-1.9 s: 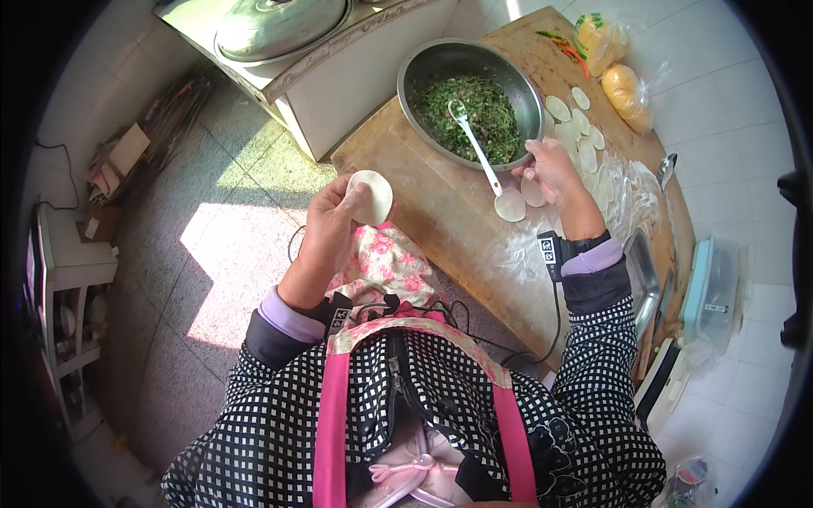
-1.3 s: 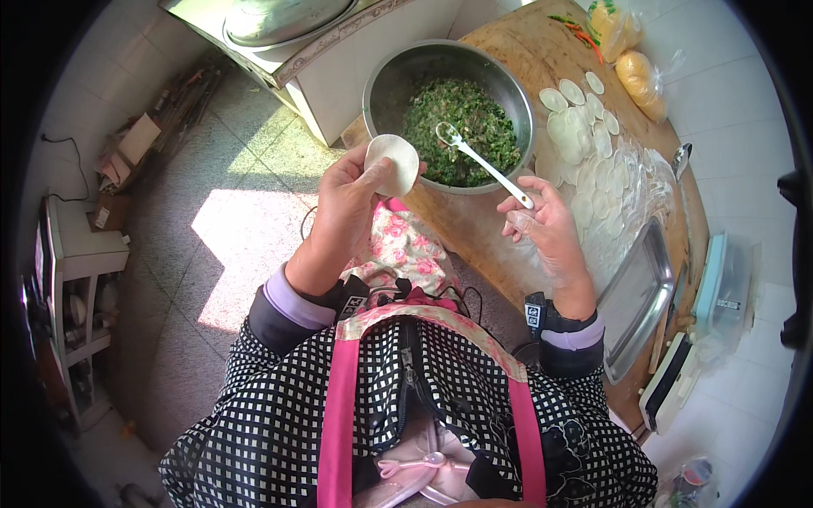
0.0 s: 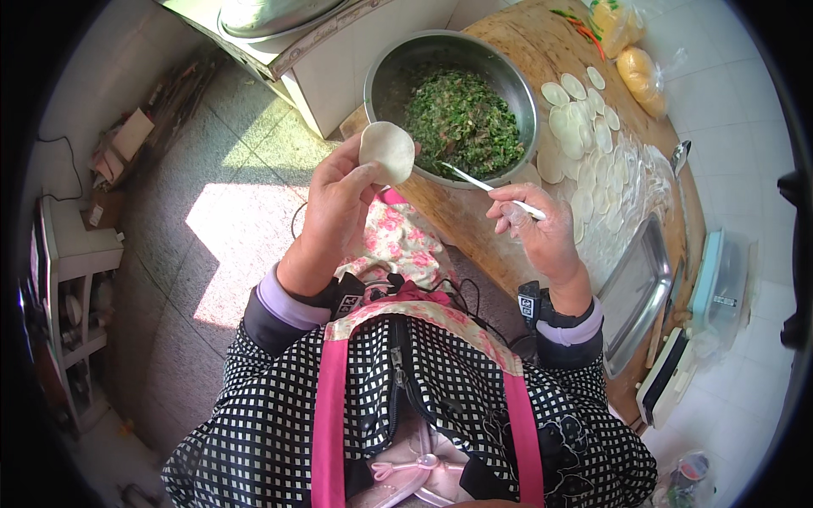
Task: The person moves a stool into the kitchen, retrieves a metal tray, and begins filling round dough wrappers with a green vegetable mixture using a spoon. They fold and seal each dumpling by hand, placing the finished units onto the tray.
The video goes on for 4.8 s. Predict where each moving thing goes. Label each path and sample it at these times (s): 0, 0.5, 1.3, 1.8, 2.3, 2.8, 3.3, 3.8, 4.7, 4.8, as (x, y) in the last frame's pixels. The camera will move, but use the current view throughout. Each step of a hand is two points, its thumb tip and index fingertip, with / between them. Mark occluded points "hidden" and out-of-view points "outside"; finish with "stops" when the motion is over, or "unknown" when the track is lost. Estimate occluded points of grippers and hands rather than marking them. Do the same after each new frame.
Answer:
white spoon: (490, 189) (511, 164) (489, 166) (494, 168) (507, 156) (465, 175) (467, 171) (479, 177) (514, 159) (516, 159)
round dumpling wrapper: (387, 152) (381, 147) (445, 129) (449, 131) (422, 135) (365, 150) (363, 142) (364, 138) (429, 132) (430, 134)
left hand: (381, 165)/(395, 131) (373, 161)/(389, 125) (442, 136)/(457, 115) (439, 139)/(448, 113) (409, 150)/(423, 117) (348, 135)/(371, 125) (335, 125)/(368, 118) (337, 124)/(367, 116) (418, 151)/(432, 109) (420, 153)/(434, 110)
right hand: (506, 202)/(493, 194) (544, 165)/(521, 164) (497, 209)/(492, 188) (511, 213)/(509, 190) (528, 198)/(521, 176) (496, 187)/(485, 174) (495, 194)/(482, 180) (509, 182)/(493, 178) (513, 207)/(518, 188) (517, 201)/(520, 182)

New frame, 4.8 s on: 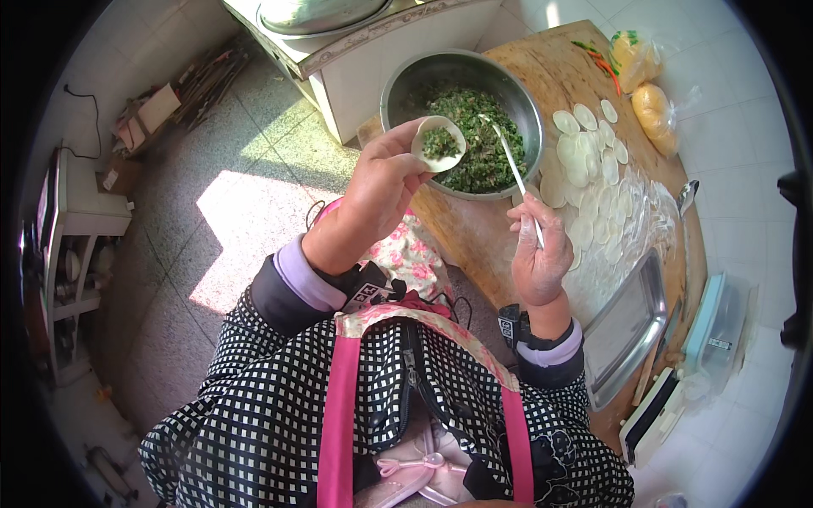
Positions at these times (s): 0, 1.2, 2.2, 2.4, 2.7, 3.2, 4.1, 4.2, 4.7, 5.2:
white spoon: (517, 175) (497, 181) stops
round dumpling wrapper: (438, 144) (457, 215) (467, 234) (473, 239) (480, 238) (477, 231) (467, 239) (468, 238) (470, 261) (470, 269)
left hand: (426, 159)/(445, 122) (456, 202)/(465, 195) (486, 262)/(503, 208) (490, 247)/(503, 202) (470, 214)/(496, 198) (466, 211)/(494, 205) (467, 206)/(486, 226) (465, 201)/(494, 222) (473, 230)/(484, 254) (456, 218)/(473, 242)
right hand: (515, 217)/(518, 198) (468, 233)/(475, 225) (483, 226)/(482, 227) (482, 230)/(483, 230) (489, 226)/(488, 221) (474, 227)/(470, 224) (469, 225)/(474, 214) (477, 220)/(477, 213) (469, 236)/(475, 223) (467, 240)/(472, 233)

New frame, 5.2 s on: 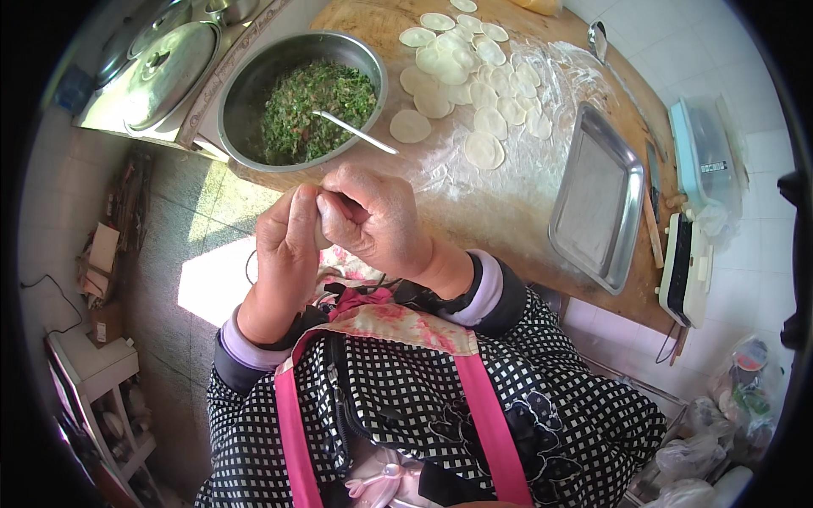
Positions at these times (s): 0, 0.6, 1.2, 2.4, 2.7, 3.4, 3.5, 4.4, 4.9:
round dumpling wrapper: (320, 226) (435, 215) (588, 139) (586, 124) (584, 131) stops
round dumpling wrapper: (481, 150) (481, 150) (481, 150) (481, 150) (481, 150) (482, 154) (483, 155) (379, 182) (232, 191)
left hand: (306, 187)/(339, 198) (406, 175)/(441, 185) (415, 200)/(434, 206) (380, 186)/(397, 199) (397, 194)/(408, 206) (397, 198)/(407, 208) (400, 197)/(409, 208) (377, 186)/(388, 172) (235, 202)/(241, 170)
right hand: (323, 200)/(326, 191) (426, 212)/(425, 172) (591, 131)/(581, 132) (579, 113)/(577, 107) (489, 151)/(485, 130) (494, 148)/(497, 140) (494, 147)/(497, 141) (441, 148)/(431, 135) (371, 128)/(354, 114)

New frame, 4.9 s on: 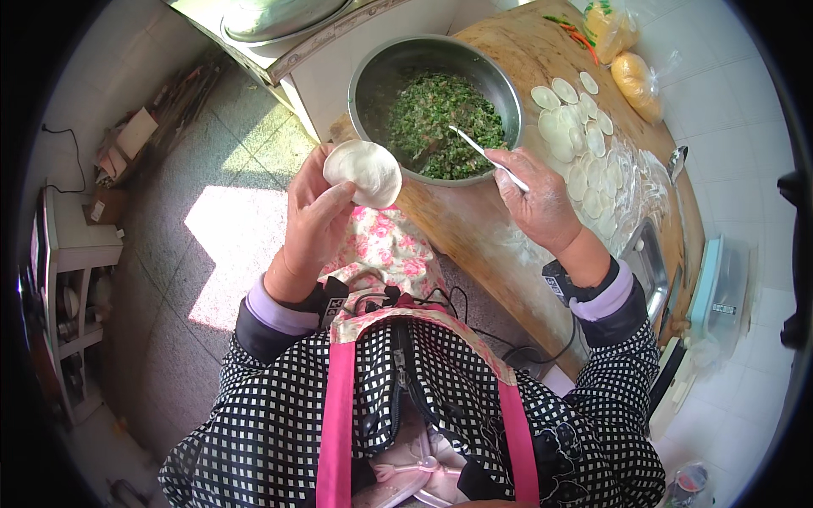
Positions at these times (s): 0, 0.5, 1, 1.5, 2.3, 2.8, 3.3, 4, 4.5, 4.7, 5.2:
white spoon: (485, 155) (472, 159) (473, 179) (516, 124) (504, 144) (488, 158) (496, 160) stops
round dumpling wrapper: (363, 173) (338, 146) (342, 137) (408, 118) (441, 127) (440, 135) (484, 173) (480, 193) (487, 187) (498, 197) (495, 209)
left hand: (349, 180)/(362, 148) (316, 136)/(342, 122) (317, 134)/(341, 113) (383, 107)/(411, 94) (447, 134)/(448, 107) (441, 134)/(445, 115) (468, 157)/(487, 148) (478, 177)/(487, 173) (473, 174)/(483, 165) (475, 181)/(482, 171) (496, 226)/(497, 149)
right hand: (498, 176)/(490, 155) (491, 186)/(478, 171) (496, 187)/(478, 182) (576, 134)/(544, 126) (524, 189)/(513, 172) (505, 213)/(503, 189) (493, 200)/(495, 191) (495, 191)/(501, 184) (495, 192)/(502, 176) (493, 203)/(499, 182) (503, 202)/(506, 199)

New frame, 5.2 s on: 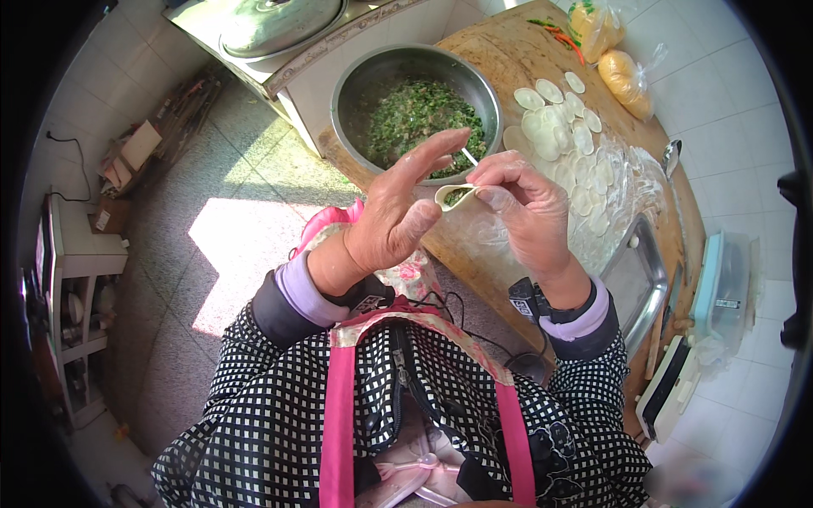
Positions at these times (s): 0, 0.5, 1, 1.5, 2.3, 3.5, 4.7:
round dumpling wrapper: (456, 197) (451, 212) (408, 205) (408, 215) (422, 237) (435, 257) (643, 266)
left hand: (460, 215)/(463, 143) (448, 186)/(467, 153) (381, 179)/(434, 170) (395, 192)/(439, 180) (415, 198)/(447, 205) (418, 210)/(432, 240) (458, 267)/(469, 235)
right hand: (474, 195)/(477, 192) (451, 196)/(450, 187) (429, 201)/(424, 194) (424, 206)/(425, 203) (435, 201)/(446, 189) (433, 234)/(438, 242) (640, 260)/(636, 259)

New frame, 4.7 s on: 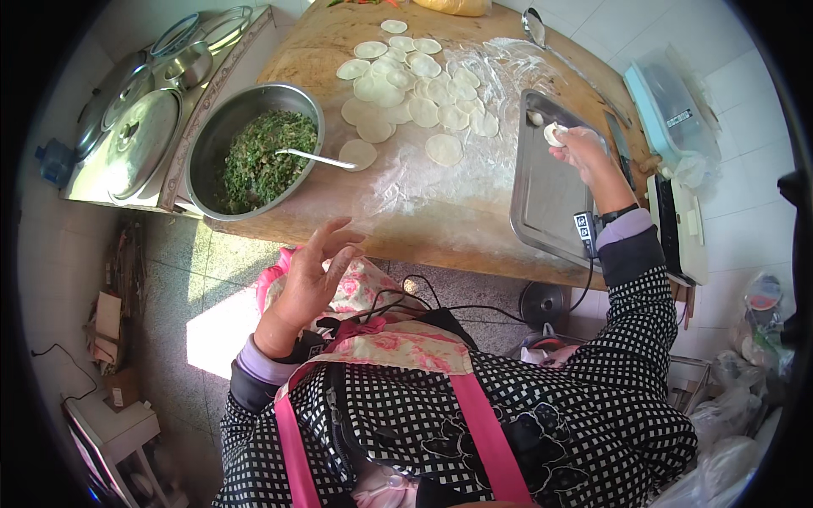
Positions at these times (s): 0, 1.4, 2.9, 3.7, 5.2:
white spoon: (315, 157) (315, 157) (312, 149) (307, 134) (322, 165)
round dumpling wrapper: (554, 133) (520, 129) stops
round dumpling wrapper: (443, 150) (444, 151) (237, 290) (203, 210) (233, 180)
left hand: (354, 251)/(349, 218) (340, 238)/(345, 226) (230, 283)/(231, 286) (193, 214)/(205, 196) (226, 181)/(244, 158)
right hand: (553, 131)/(550, 134) (446, 150)/(457, 142) (320, 158)/(306, 156) (312, 124)/(297, 132) (341, 168)/(316, 163)

